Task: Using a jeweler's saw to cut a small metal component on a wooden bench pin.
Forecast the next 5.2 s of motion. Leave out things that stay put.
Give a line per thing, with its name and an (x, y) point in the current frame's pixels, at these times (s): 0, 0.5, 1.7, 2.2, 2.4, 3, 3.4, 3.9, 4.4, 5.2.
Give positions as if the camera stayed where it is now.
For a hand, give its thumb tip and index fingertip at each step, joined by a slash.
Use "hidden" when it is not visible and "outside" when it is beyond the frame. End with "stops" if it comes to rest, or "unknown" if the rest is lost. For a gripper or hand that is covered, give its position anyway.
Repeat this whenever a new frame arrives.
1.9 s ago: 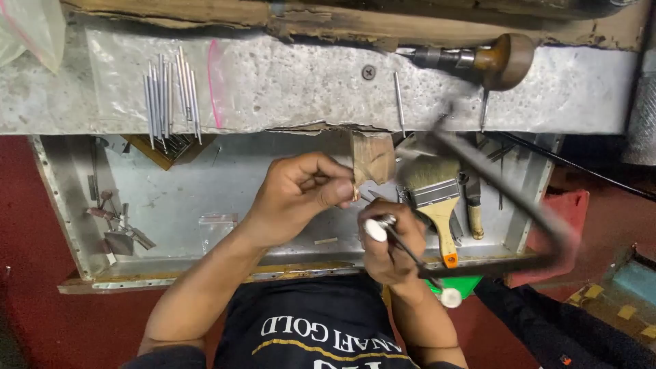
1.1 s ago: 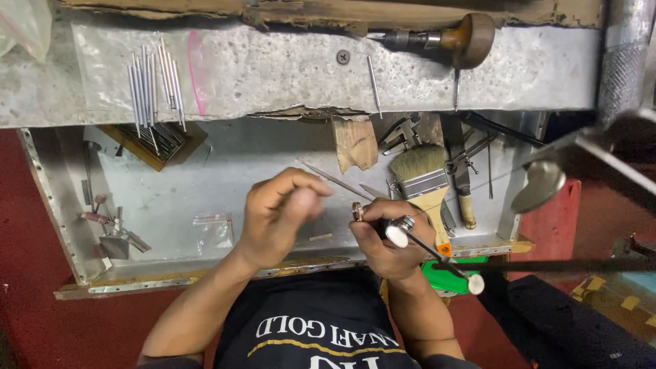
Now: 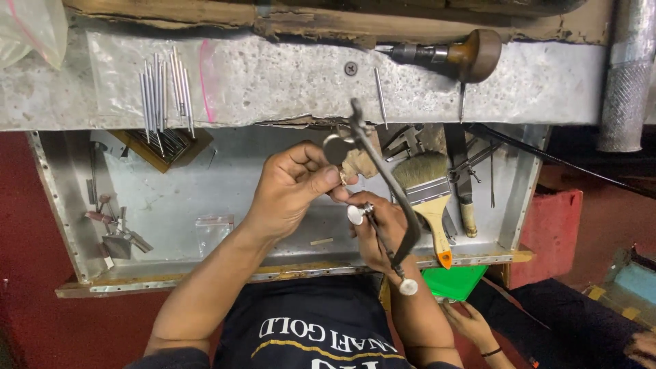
jeweler's saw: (404, 205) (404, 177) (414, 166) (422, 155) (423, 154) (419, 154) (424, 150) (422, 151) (412, 155) (394, 170)
right hand: (362, 213)/(351, 204) (357, 199)/(338, 193) (350, 197)/(335, 192) (343, 196)/(328, 194) (342, 197)/(329, 196) (347, 197)/(334, 194) (346, 197)/(332, 193) (346, 199)/(332, 194) (347, 201)/(330, 194) (352, 204)/(334, 196)

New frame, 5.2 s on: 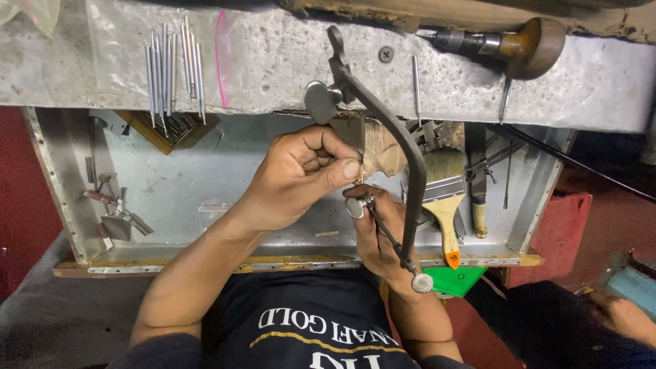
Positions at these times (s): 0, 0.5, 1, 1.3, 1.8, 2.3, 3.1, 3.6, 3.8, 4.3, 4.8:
jeweler's saw: (416, 169) (528, 204) (471, 245) (392, 231) (361, 280) stops
small gold ring: (361, 172) (363, 170) (348, 155) (333, 138) (337, 146) stops
long thin metal wire: hidden hidden outside outside outside outside outside outside outside (182, 347) (163, 352)
left hand: (354, 164)/(356, 160) (357, 163)/(363, 158) (340, 152)/(346, 141) (327, 135)/(326, 135) (331, 146)/(331, 142) stops
right hand: (367, 202)/(348, 191) (375, 219)/(359, 215) (400, 257)/(391, 245) (421, 252)/(429, 230) (350, 299)/(356, 287) outside/(195, 368) outside outside/(213, 352) (228, 361)/(222, 351) (240, 330)/(233, 321) (218, 338)/(209, 329)

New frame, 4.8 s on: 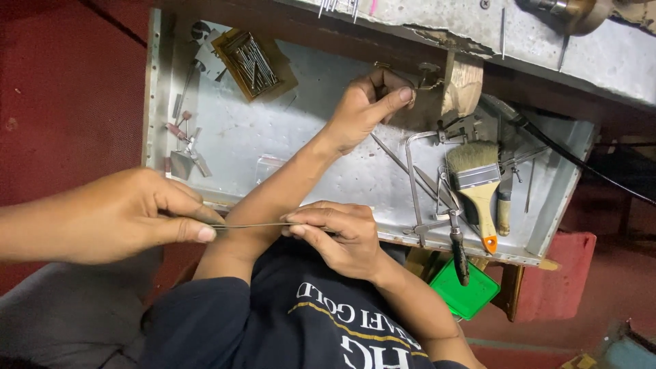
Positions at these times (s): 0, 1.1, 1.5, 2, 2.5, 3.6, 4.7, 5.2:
long thin metal wire: (251, 224) (183, 189) (186, 190) (198, 185) (202, 185) (205, 183) (194, 196) (196, 194)
right hand: (295, 227)/(288, 219) (344, 197)/(338, 192) (357, 192)/(354, 187) (364, 192)/(364, 190) (365, 185)/(367, 181) (369, 181)/(372, 181) (369, 193)/(366, 192) (381, 192)/(367, 190)

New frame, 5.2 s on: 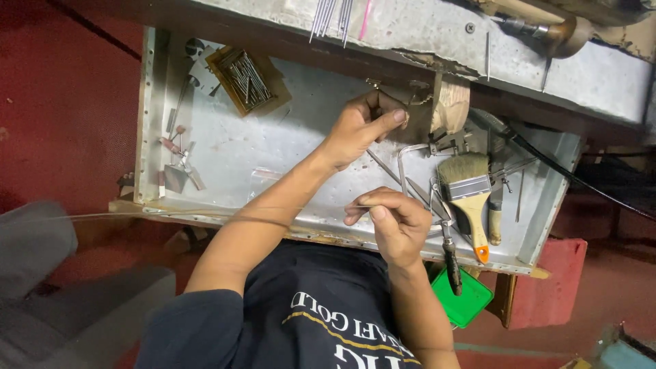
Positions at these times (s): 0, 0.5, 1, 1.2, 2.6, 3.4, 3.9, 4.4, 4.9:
small gold ring: (405, 118) (404, 118) (404, 118) (404, 117) (405, 119) (403, 119) (407, 124) (406, 124) (411, 133)
long thin metal wire: (190, 211) (177, 207) (171, 206) (172, 210) (186, 211) (99, 252) hidden hidden hidden
left hand: (404, 112)/(400, 115) (402, 112)/(401, 112) (402, 111)/(400, 111) (401, 111)/(399, 112) (403, 113)/(400, 116) (402, 114)/(398, 115) (405, 118)/(405, 112) (403, 121)/(406, 112) (410, 131)/(413, 121)
right hand: (374, 208)/(360, 206) (370, 215)/(365, 206) (359, 219)/(360, 214) (358, 219)/(359, 214) (362, 214)/(365, 208) (404, 195)/(401, 185) (394, 219)/(394, 215) (375, 249)/(377, 243) (372, 251)/(376, 244)

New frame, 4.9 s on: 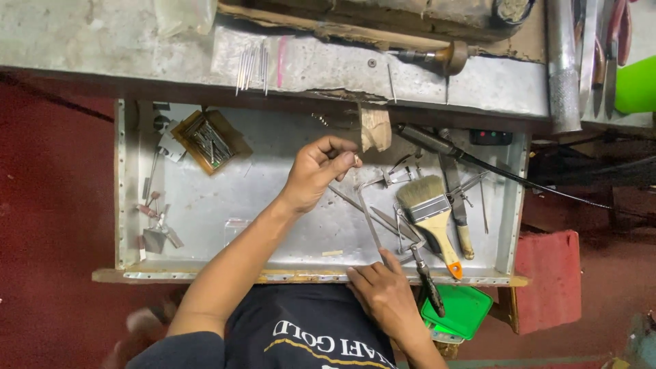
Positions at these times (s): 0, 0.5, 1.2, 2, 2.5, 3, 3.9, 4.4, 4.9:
jeweler's saw: (390, 234) (386, 237) (387, 242) (380, 293) (357, 309) (370, 293) (411, 153) (405, 140) (411, 125)
left hand: (353, 158)/(356, 149) (355, 155)/(355, 151) (354, 154)/(359, 154) (352, 158)/(353, 162) (353, 155)/(351, 161) (355, 155)/(356, 160) stops
right hand: (348, 279)/(351, 272) (410, 272)/(419, 242) (407, 258)/(407, 252) (382, 291)/(385, 270) (379, 277)/(394, 284) (396, 284)/(393, 265) (368, 187)/(359, 179) (365, 184)/(353, 181) (364, 178)/(351, 177)

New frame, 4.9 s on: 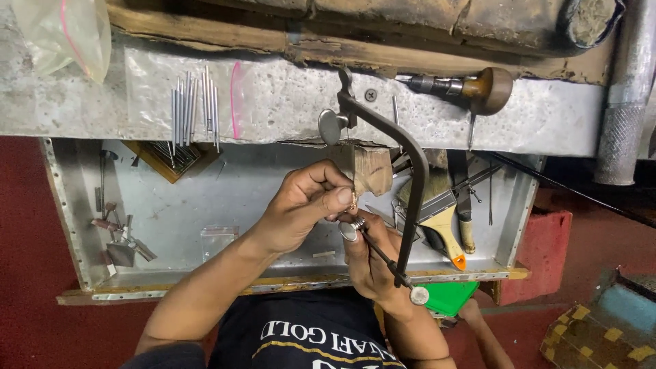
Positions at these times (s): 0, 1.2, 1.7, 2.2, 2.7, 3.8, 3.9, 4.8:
jeweler's saw: (420, 172) (410, 167) (409, 165) (413, 158) (410, 158) (589, 264) (597, 285) (518, 208)
small gold ring: (354, 200) (354, 199) (354, 198) (354, 198) (354, 198) (355, 241) (356, 246) (357, 196)
left hand: (350, 193)/(353, 195) (351, 192)/(354, 192) (347, 189)/(352, 189) (348, 192)/(352, 192) (345, 191)/(349, 191) (352, 239)/(359, 227) (353, 245)/(359, 231) (351, 208)/(347, 195)
right hand: (357, 227)/(341, 218) (360, 226)/(343, 212) (361, 225)/(343, 211) (357, 221)/(340, 206) (357, 221)/(340, 208) (360, 244)/(361, 239) (363, 249)/(365, 244) (376, 234)/(367, 211)

